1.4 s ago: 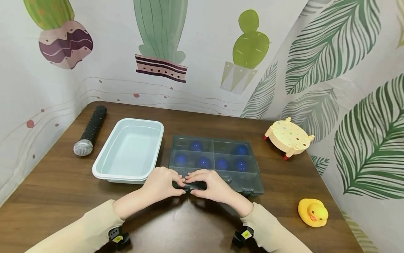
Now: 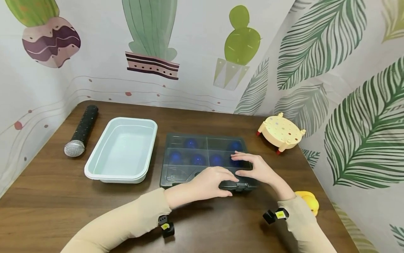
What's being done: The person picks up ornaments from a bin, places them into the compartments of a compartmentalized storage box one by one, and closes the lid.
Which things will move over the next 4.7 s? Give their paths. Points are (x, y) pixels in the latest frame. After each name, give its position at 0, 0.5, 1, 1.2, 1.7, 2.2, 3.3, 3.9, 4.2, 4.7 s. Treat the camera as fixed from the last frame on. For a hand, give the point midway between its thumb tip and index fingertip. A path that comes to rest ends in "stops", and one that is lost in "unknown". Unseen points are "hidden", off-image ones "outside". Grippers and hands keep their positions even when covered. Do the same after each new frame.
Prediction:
left hand: (235, 189) (239, 191) (238, 190) (238, 191) (236, 189) (238, 191) (234, 205) (235, 206) stops

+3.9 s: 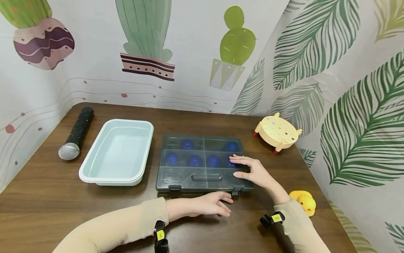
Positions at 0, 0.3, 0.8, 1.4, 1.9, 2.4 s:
left hand: (232, 207) (234, 207) (234, 208) (238, 196) (237, 193) (239, 190)

